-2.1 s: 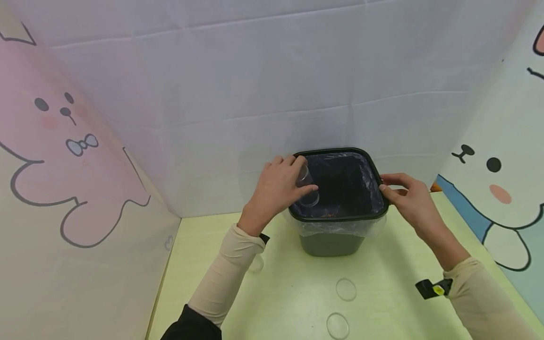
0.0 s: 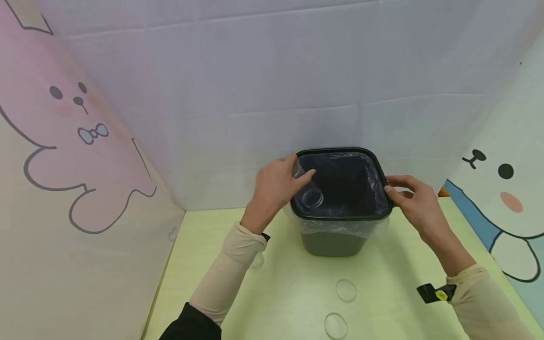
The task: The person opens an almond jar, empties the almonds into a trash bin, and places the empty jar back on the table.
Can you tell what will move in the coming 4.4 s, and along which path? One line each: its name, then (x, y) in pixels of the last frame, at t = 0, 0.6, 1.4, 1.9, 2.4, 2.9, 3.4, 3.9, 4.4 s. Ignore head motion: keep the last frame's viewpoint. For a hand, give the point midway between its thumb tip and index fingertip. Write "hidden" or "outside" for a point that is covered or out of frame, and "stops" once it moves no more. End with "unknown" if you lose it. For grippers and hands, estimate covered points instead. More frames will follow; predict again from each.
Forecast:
clear plastic jar: (306, 187) (317, 176) (319, 188) (313, 185) (313, 185) (306, 187) (302, 186) (293, 185) (279, 210)
left hand: (303, 175) (317, 171) (319, 188) (307, 175) (309, 181) (298, 189) (286, 186) (283, 190) (280, 215)
right hand: (386, 182) (386, 182) (386, 182) (386, 182) (386, 183) (386, 183) (386, 183) (390, 187) (395, 196)

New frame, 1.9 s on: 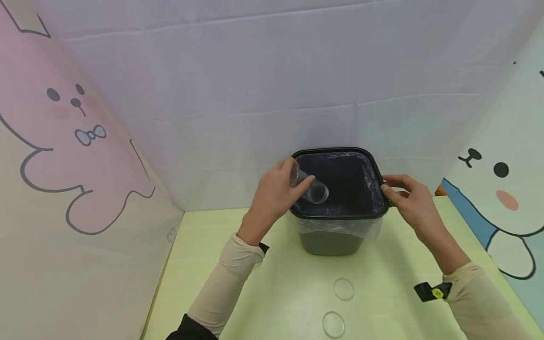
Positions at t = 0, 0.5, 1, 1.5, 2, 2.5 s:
clear plastic jar: (309, 185) (310, 185) (303, 187) (299, 186) (290, 185) (276, 210)
left hand: (304, 175) (306, 181) (295, 189) (283, 186) (280, 190) (277, 215)
right hand: (382, 182) (382, 182) (382, 182) (382, 182) (386, 186) (391, 195)

